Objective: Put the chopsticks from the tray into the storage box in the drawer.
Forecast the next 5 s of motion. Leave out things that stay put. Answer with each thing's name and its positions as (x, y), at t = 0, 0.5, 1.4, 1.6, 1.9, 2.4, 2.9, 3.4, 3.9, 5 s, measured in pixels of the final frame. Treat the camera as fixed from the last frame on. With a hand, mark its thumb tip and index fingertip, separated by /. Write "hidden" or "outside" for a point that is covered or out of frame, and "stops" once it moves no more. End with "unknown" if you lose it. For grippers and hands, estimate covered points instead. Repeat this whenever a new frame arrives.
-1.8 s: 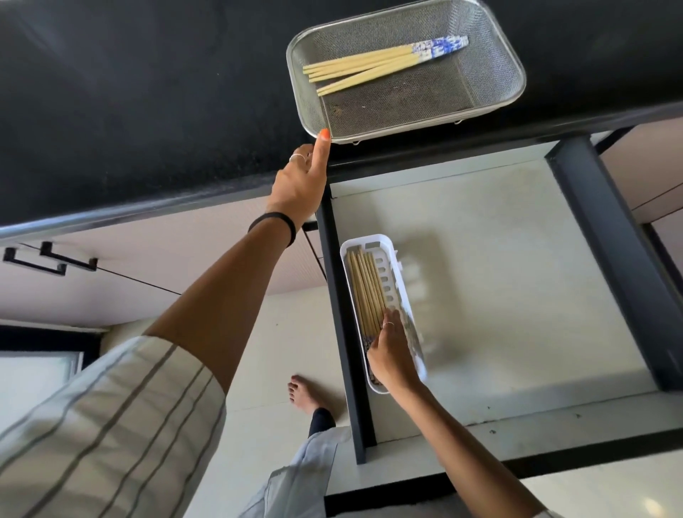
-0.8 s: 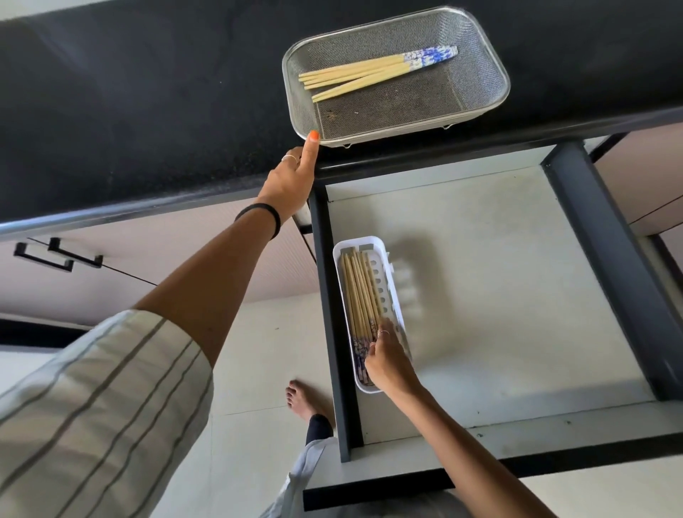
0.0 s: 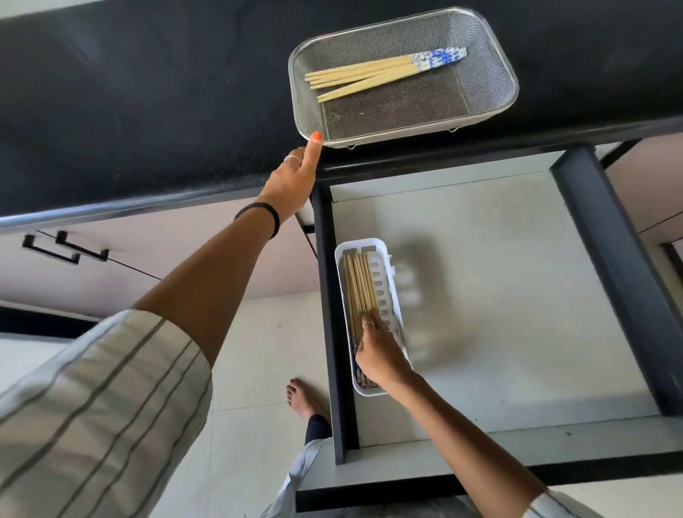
bunch of wooden chopsticks with blue ends: (362, 308) (361, 308) (368, 321) (369, 322) (367, 321) (365, 317) stops
right hand: (365, 339)/(366, 308) (360, 332)/(359, 305) (357, 270)/(358, 246) (359, 275)/(358, 247) (365, 279)/(359, 263) (368, 302)/(362, 279) (360, 296)/(358, 292) (374, 298)/(372, 281) (380, 301)/(381, 284) (371, 313)/(370, 284)

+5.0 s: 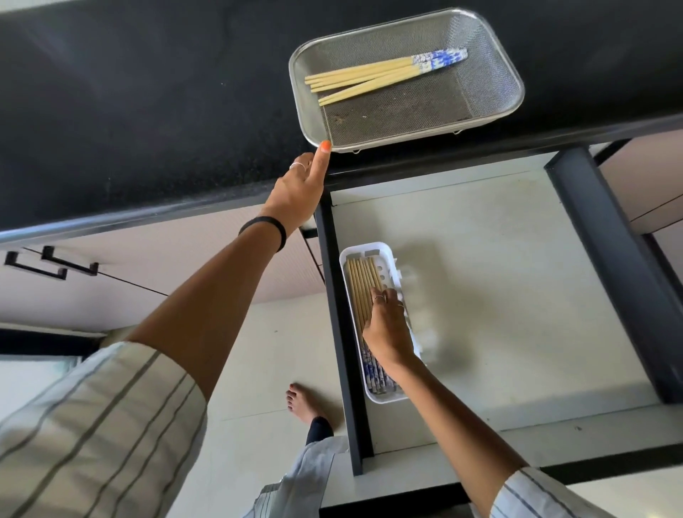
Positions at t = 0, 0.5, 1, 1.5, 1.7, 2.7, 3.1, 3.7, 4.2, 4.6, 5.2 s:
bunch of wooden chopsticks with blue ends: (393, 77) (393, 77) (393, 77) (391, 75) (392, 77) (444, 140) (412, 333) (384, 318) stops
left hand: (328, 147)/(320, 155) (328, 139)/(326, 182) (330, 138)/(325, 161) (329, 141)/(319, 154) (328, 142)/(319, 152) (323, 135)/(325, 163) (327, 141)/(326, 178) (328, 146)/(324, 159) (330, 149)/(322, 161) (331, 150)/(322, 159) (332, 152)/(319, 155)
right hand: (380, 319)/(376, 289) (387, 193)/(379, 188) (410, 105)/(408, 58) (411, 97)/(400, 59) (410, 98)/(399, 61) (440, 165)/(446, 176) (405, 328)/(406, 335) (385, 351)/(385, 311) (386, 355)/(390, 335) (392, 372)/(391, 360) (386, 371)/(386, 353)

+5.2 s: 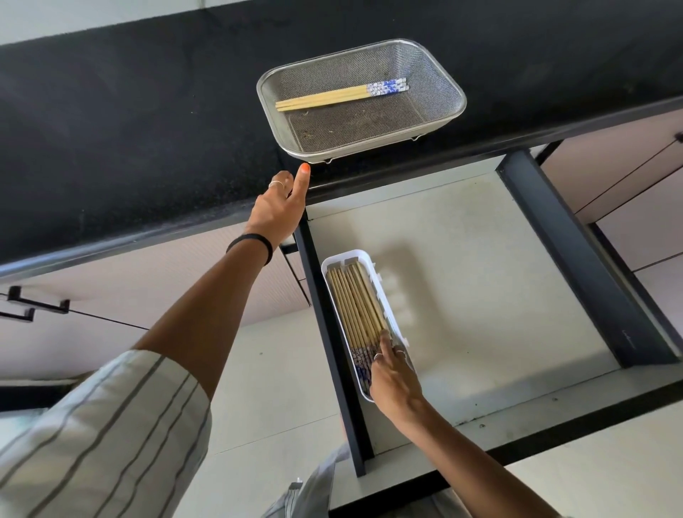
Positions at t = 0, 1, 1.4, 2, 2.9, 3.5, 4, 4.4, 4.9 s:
bunch of wooden chopsticks with blue ends: (343, 95) (343, 95) (343, 95) (342, 88) (370, 77) (412, 315) (374, 320) stops
left hand: (306, 167)/(293, 172) (309, 153)/(291, 183) (314, 149)/(279, 158) (317, 156)/(271, 150) (315, 179)/(285, 163) (365, 363)/(331, 287) (368, 370)/(332, 297) stops
right hand: (377, 371)/(375, 354) (362, 282)/(357, 260) (371, 141)/(368, 125) (355, 111)/(344, 65) (381, 89)/(369, 86) (397, 305)/(390, 317) (381, 330)/(374, 318) (369, 341)/(371, 320) (363, 358)/(373, 313)

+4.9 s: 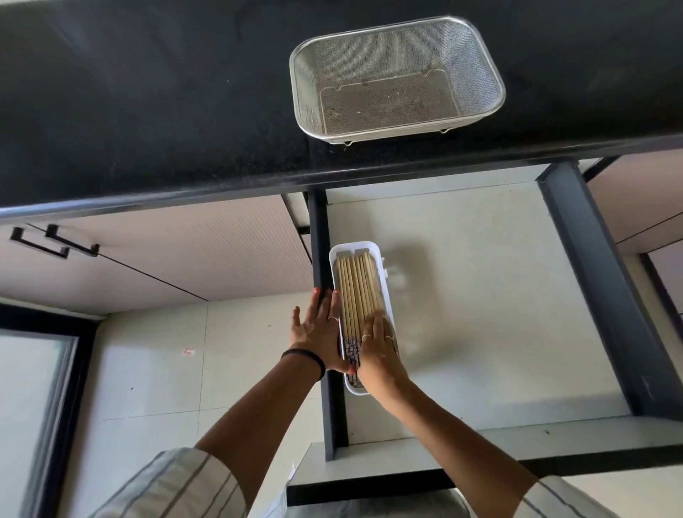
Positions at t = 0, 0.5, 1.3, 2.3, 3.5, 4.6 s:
right hand: (355, 350)/(373, 308) (345, 362)/(364, 319) (341, 359)/(369, 311) (335, 329)/(335, 291) (347, 351)/(362, 299) (354, 349)/(366, 307)

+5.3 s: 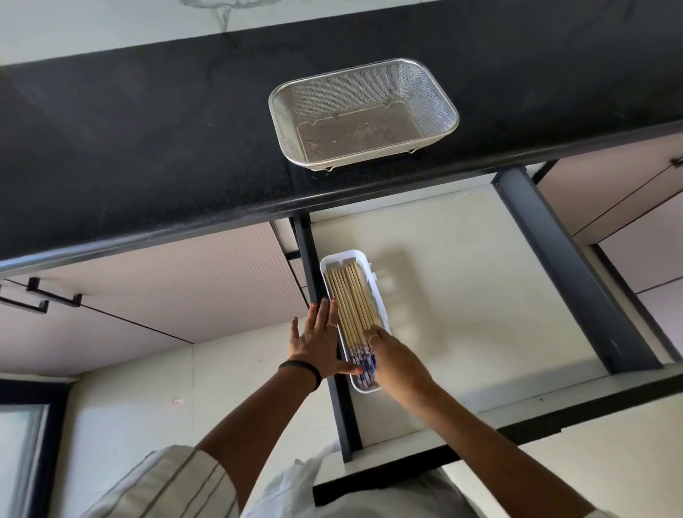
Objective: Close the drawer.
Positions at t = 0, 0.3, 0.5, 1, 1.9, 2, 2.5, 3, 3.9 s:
kitchen drawer with black handle: (452, 302) (452, 302) (453, 291) (491, 293) (491, 253) (480, 246) (448, 214) (421, 203) (433, 205)
left hand: (362, 367)/(332, 296) (400, 395)/(383, 332) (419, 440)/(413, 358) (415, 427)/(406, 335) (411, 381)/(401, 318) (409, 372)/(384, 315) (381, 286)/(357, 249) (355, 240)/(340, 206) (379, 251)/(379, 211)
right hand: (373, 354)/(364, 326) (439, 375)/(428, 356) (483, 431)/(465, 380) (482, 408)/(460, 380) (464, 337)/(478, 287) (450, 340)/(472, 291) (412, 281)/(435, 234) (389, 234)/(410, 200) (443, 226)/(413, 200)

